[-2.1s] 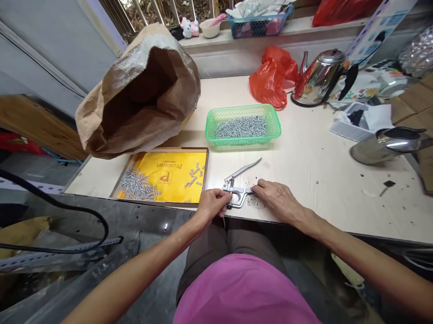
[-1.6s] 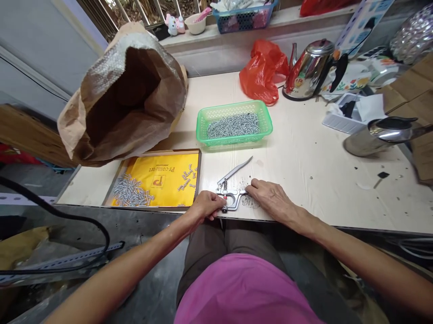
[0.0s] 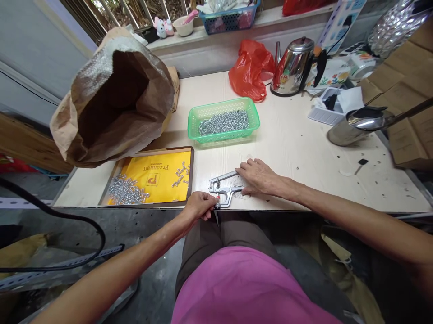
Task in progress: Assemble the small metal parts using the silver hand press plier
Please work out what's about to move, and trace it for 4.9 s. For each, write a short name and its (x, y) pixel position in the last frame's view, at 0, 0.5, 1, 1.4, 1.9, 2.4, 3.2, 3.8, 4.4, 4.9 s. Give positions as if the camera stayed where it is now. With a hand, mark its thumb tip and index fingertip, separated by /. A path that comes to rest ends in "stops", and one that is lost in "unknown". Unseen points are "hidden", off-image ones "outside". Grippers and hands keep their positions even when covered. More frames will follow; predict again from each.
silver hand press plier: (226, 188) (239, 184) (240, 185) (223, 188) (225, 188) (215, 201) (223, 196) (224, 190) stops
left hand: (221, 200)/(214, 208) (239, 192)/(238, 174) (239, 191)/(237, 183) (253, 207)/(255, 196) (257, 218)/(254, 202) (152, 204)/(156, 204) (141, 192)/(144, 192) (214, 198)/(212, 200) (223, 196)/(216, 204) (223, 197)/(216, 204)
right hand: (243, 192)/(240, 176) (247, 194)/(242, 176) (245, 190)/(247, 182) (242, 167)/(243, 167) (211, 201)/(214, 203) (203, 156)/(203, 155) (241, 200)/(238, 194) (245, 186)/(246, 190) stops

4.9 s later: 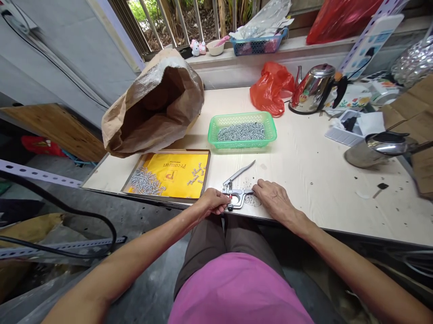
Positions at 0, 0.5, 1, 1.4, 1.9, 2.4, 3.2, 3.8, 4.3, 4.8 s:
silver hand press plier: (238, 191) (240, 189) (240, 190) (239, 190) (239, 190) (238, 189) (249, 186) (236, 187) (239, 189) (228, 193)
left hand: (235, 199)/(228, 206) (235, 199)/(229, 204) (234, 201)/(228, 206) (238, 203)/(228, 209) (237, 203)/(228, 209) (232, 200)/(227, 210) (249, 191)/(248, 188) (256, 202)/(259, 193) (255, 210)/(262, 203) (248, 207)/(254, 201)
right hand: (258, 191)/(258, 195) (258, 191)/(258, 195) (258, 190)/(258, 194) (258, 191)/(258, 195) (255, 197)/(241, 169) (254, 194)/(251, 181) (254, 190)/(255, 186) (256, 175)/(255, 174) (226, 197)/(228, 201) (211, 154)/(212, 152)

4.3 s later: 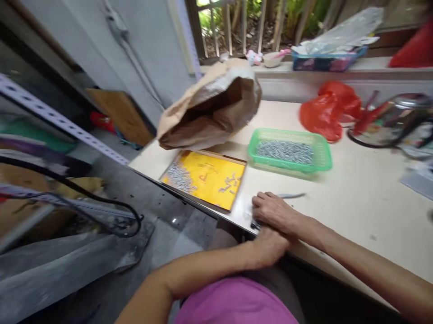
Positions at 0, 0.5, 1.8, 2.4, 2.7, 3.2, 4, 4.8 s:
silver hand press plier: (274, 209) (263, 211) (268, 210) (265, 208) (265, 209) (268, 212) (265, 211) (282, 211)
left hand: (285, 237)/(293, 231) (280, 232)/(287, 227) (240, 200)/(238, 201) (256, 214)/(254, 216) (257, 217)/(252, 220) (257, 220)/(251, 222) (256, 217)/(251, 222) (278, 221)/(282, 201)
right hand: (256, 212)/(257, 218) (261, 167)/(261, 166) (284, 221)/(279, 220) (284, 221)/(280, 222) (284, 221)/(280, 223) (280, 226)/(279, 193) (281, 225)/(280, 199) (286, 227)/(288, 205)

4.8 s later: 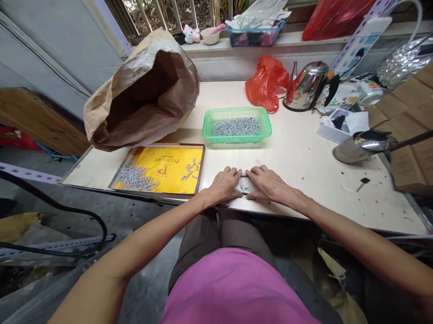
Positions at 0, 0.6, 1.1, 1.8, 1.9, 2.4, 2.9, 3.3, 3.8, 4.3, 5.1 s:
silver hand press plier: (243, 184) (243, 189) (226, 181) (227, 183) (226, 183) (227, 190) (226, 184) (230, 183) (231, 183) (230, 183) (235, 182)
left hand: (241, 193)/(241, 175) (241, 191)/(239, 188) (248, 202)/(247, 185) (245, 233)/(242, 221) (223, 222)/(223, 216) (142, 174)/(144, 177) (152, 166)/(153, 169) (218, 187)/(216, 191) (223, 192)/(219, 197) (224, 193)/(219, 199) (231, 189)/(230, 181)
right hand: (249, 196)/(247, 177) (247, 190)/(249, 190) (249, 174)/(245, 170) (212, 190)/(216, 194) (211, 191)/(214, 194) (231, 131)/(231, 126) (240, 191)/(238, 190) (248, 185)/(247, 189) (249, 185)/(248, 187) (245, 191)/(239, 162) (245, 187)/(246, 176)

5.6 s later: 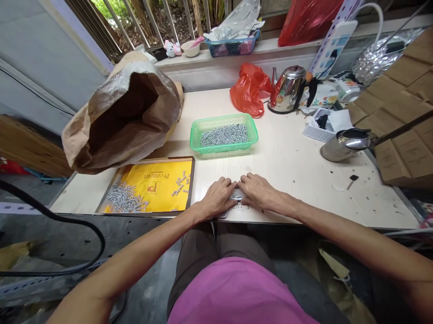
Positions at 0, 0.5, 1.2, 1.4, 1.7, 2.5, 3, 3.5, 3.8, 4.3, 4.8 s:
silver hand press plier: (237, 193) (238, 193) (214, 200) (221, 199) (215, 203) (219, 200) (222, 198) (223, 198) (223, 199) (222, 199) (235, 196)
left hand: (236, 202)/(235, 189) (237, 200)/(238, 191) (245, 234)/(247, 219) (206, 237)/(211, 230) (136, 203)/(140, 204) (157, 202)/(160, 201) (215, 205)/(210, 211) (216, 209)/(210, 212) (217, 210)/(212, 213) (215, 209)/(209, 215) (234, 205)/(235, 185)
right hand: (242, 200)/(242, 190) (241, 199)/(241, 192) (222, 192)/(223, 195) (214, 211)/(215, 216) (206, 205)/(202, 208) (232, 205)/(230, 200) (238, 202)/(240, 206) (239, 203)/(239, 206) (236, 209)/(232, 186) (235, 206)/(235, 188) (242, 207)/(242, 190)

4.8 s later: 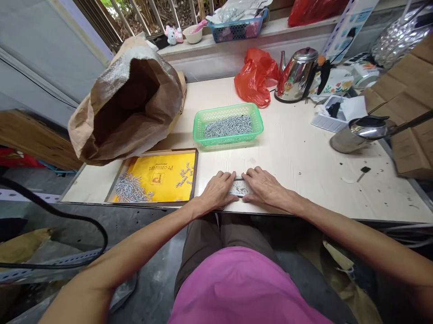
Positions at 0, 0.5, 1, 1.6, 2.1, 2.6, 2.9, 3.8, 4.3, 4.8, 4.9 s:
silver hand press plier: (238, 187) (239, 187) (220, 189) (219, 197) (219, 198) (219, 198) (219, 198) (213, 199) (225, 191) stops
small metal pin: hidden hidden hidden hidden hidden hidden (144, 195) (187, 197) (213, 198) stops
left hand: (237, 196)/(238, 176) (239, 191)/(236, 184) (253, 212)/(253, 198) (241, 236)/(240, 225) (151, 200)/(152, 202) (149, 194)/(152, 195) (148, 195)/(148, 199) (186, 199)/(187, 199) (216, 197)/(213, 203) (216, 199)/(213, 204) (216, 201)/(213, 205)
right hand: (244, 198)/(245, 182) (242, 189)/(245, 184) (238, 168)/(239, 168) (202, 194)/(205, 196) (228, 144)/(228, 136) (168, 185)/(166, 187) (144, 195)/(144, 197) (205, 191)/(204, 192) (242, 197)/(242, 200) (245, 193)/(243, 197) (245, 193)/(243, 196)

